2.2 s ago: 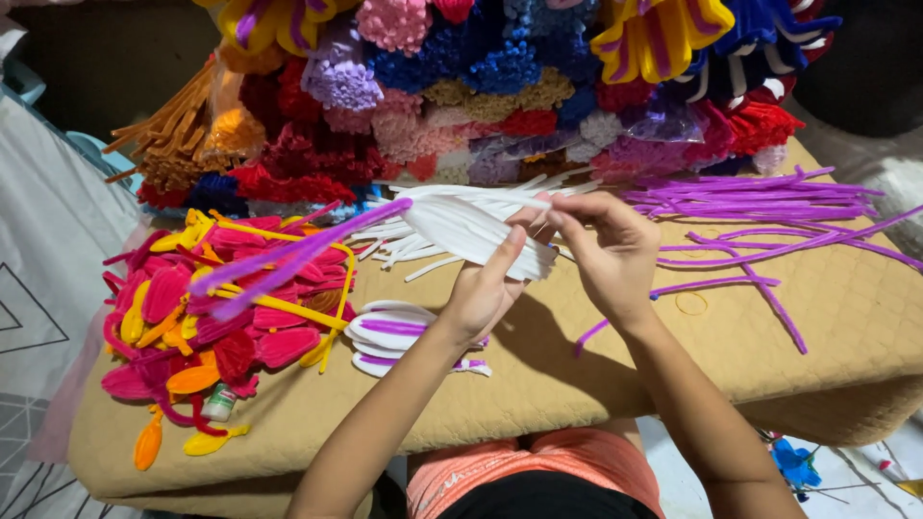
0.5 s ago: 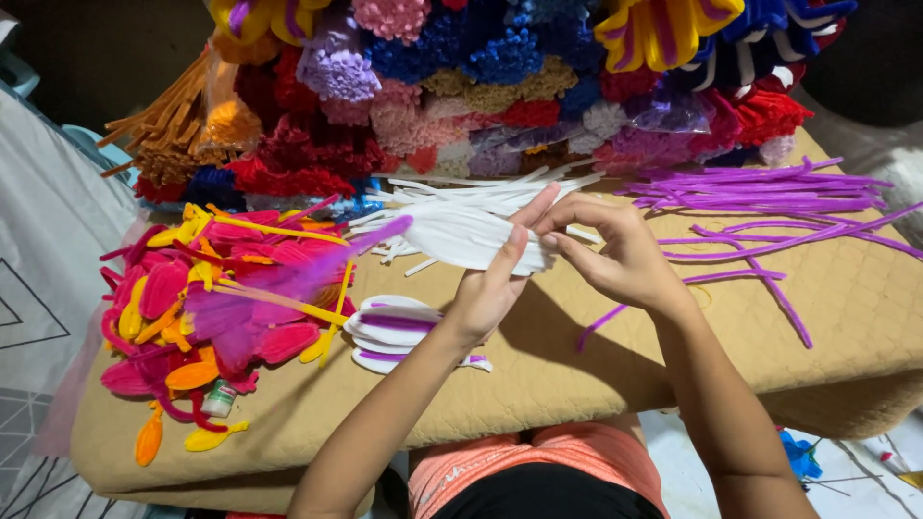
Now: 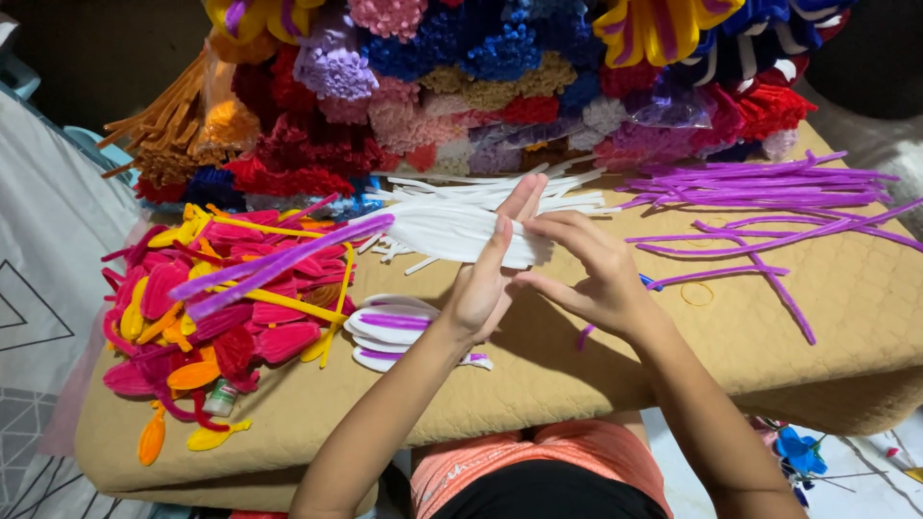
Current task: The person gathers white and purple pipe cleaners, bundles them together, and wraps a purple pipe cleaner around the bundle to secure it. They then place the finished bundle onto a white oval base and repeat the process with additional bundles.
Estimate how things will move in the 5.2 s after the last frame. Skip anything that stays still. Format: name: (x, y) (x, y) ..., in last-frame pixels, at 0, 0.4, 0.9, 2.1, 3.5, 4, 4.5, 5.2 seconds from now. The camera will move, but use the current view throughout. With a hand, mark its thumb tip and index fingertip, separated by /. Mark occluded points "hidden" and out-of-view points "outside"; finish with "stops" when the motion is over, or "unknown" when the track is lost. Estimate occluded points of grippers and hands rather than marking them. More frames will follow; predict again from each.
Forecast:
white and purple pipe cleaner petal bundle: (459, 234) (459, 235) (453, 235) (506, 268) (484, 323) (481, 325) (560, 278) (492, 328)
left hand: (504, 216)/(530, 175) (507, 220)/(531, 177) (507, 219)/(532, 178) (414, 227)/(443, 211) (534, 297)/(527, 301) (531, 284)/(537, 293) (545, 285)/(534, 291) (532, 288)/(532, 287)
right hand: (523, 272)/(527, 224) (523, 263)/(525, 222) (523, 247)/(520, 234) (583, 259)/(580, 258) (584, 271)/(573, 262) (584, 285)/(587, 302) (555, 265)/(548, 271) (542, 268)/(543, 277)

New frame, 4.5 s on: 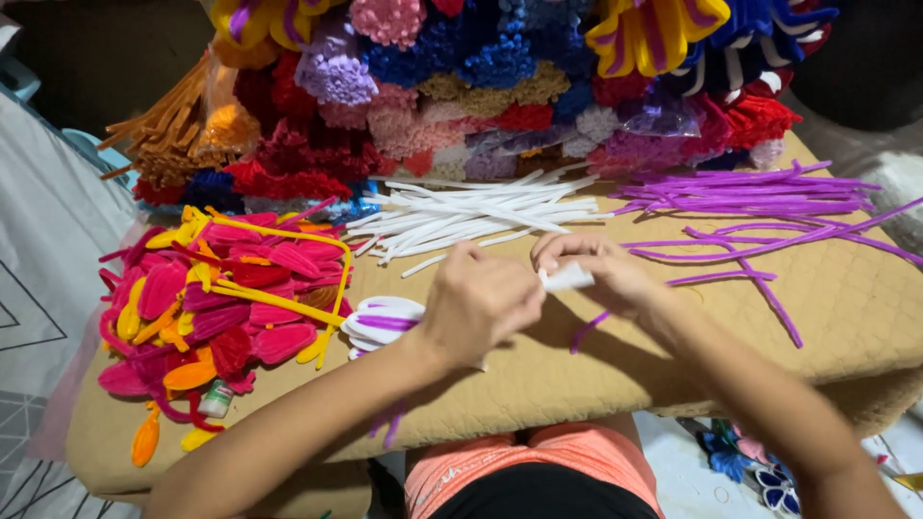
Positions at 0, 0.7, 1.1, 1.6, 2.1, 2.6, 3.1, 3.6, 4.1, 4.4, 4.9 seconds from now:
white and purple pipe cleaner petal bundle: (555, 281) (488, 331) (451, 358) (469, 329) (479, 194) (488, 176) (474, 210) (471, 222) (465, 221) (471, 218) (477, 222)
left hand: (540, 289)/(530, 294) (528, 291)/(528, 290) (534, 295)/(520, 290) (532, 299)/(522, 302) (551, 235)/(558, 214) (536, 233)/(516, 231) (470, 185)/(457, 190) (411, 174)/(454, 160) (444, 189)/(444, 170) (452, 191)/(453, 169) (460, 195)/(463, 176)
right hand: (550, 269)/(544, 275) (538, 272)/(539, 280) (546, 289)/(542, 284) (546, 295)/(548, 290) (542, 252)/(543, 260) (521, 241)/(515, 243) (508, 262)/(506, 269) (510, 270)/(508, 273) (524, 242)/(514, 233) (513, 251)/(507, 250) (514, 256)/(508, 265)

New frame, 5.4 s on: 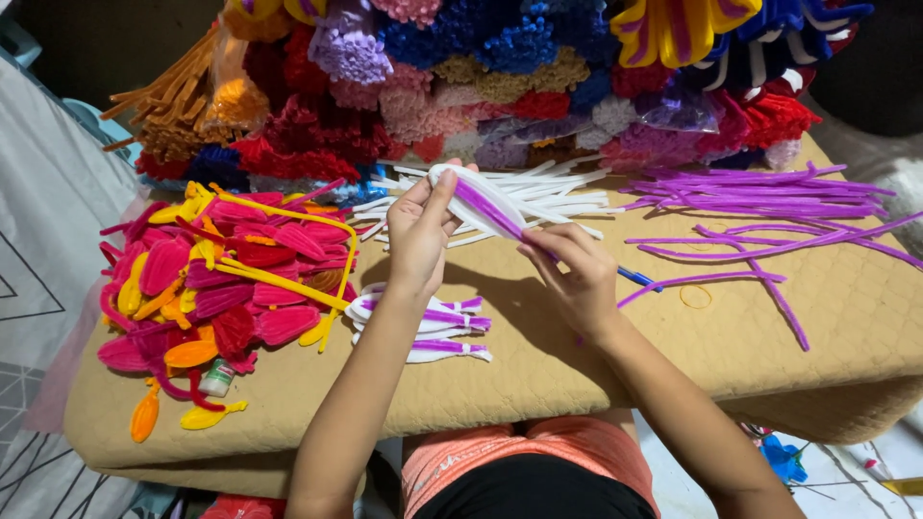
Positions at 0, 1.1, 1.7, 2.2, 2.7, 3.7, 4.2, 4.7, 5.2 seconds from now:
white and purple pipe cleaner petal bundle: (479, 202) (473, 194) (476, 195) (476, 208) (496, 274) (477, 323) (483, 313) (568, 293) (490, 320)
left hand: (452, 174)/(458, 159) (511, 207)/(507, 194) (524, 217)/(520, 195) (457, 183)/(468, 160) (527, 294)/(513, 293) (533, 286)/(535, 293) (531, 264)/(533, 278) (550, 288)/(542, 293) (539, 269)/(537, 281)
right hand: (520, 243)/(519, 231) (524, 245)/(528, 231) (530, 244)/(537, 235) (536, 247)/(541, 234) (531, 285)/(526, 272) (573, 273)/(573, 257) (566, 277)/(562, 285) (560, 269)/(555, 277) (545, 264)/(544, 270)

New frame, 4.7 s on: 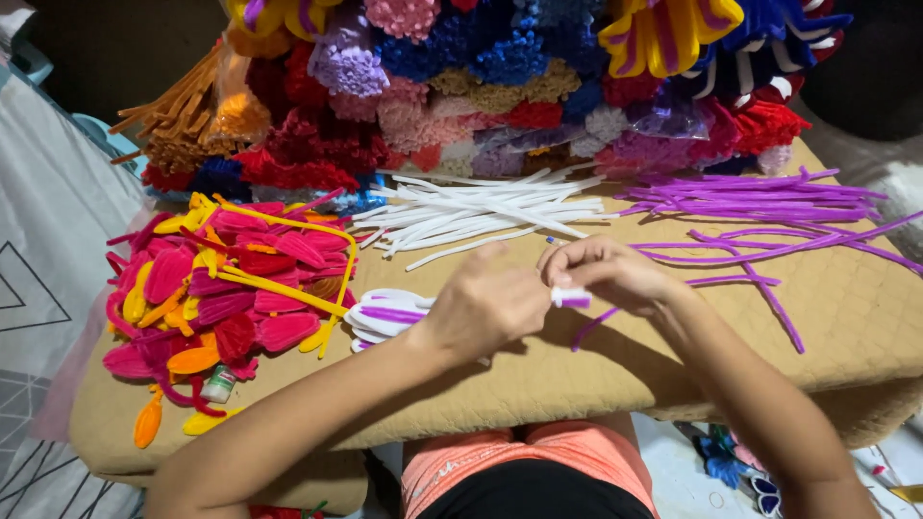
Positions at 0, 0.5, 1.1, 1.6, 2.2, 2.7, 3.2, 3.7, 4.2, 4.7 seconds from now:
white and purple pipe cleaner petal bundle: (562, 297) (486, 324) (467, 342) (525, 149) (491, 187) (489, 218) (392, 354) (412, 358) stops
single white pipe cleaner: (469, 244) (469, 244) (469, 244) (469, 244) (469, 244) (469, 244) (469, 244) (469, 244) (447, 244) (413, 188)
left hand: (545, 292)/(537, 297) (534, 274)/(532, 285) (513, 302)/(509, 298) (502, 180)/(453, 123) (524, 216)/(509, 222) (438, 168)/(440, 181) (251, 146)/(258, 125) (387, 160)/(382, 139) (423, 172)/(426, 155) (480, 193)/(488, 177)
right hand: (555, 273)/(550, 282) (540, 269)/(538, 275) (528, 296)/(527, 293) (543, 218)/(538, 224) (513, 246)/(516, 257) (521, 270)/(521, 281) (440, 356)/(450, 352) (563, 200)/(560, 191) (508, 237)/(509, 234) (510, 210)/(500, 211)

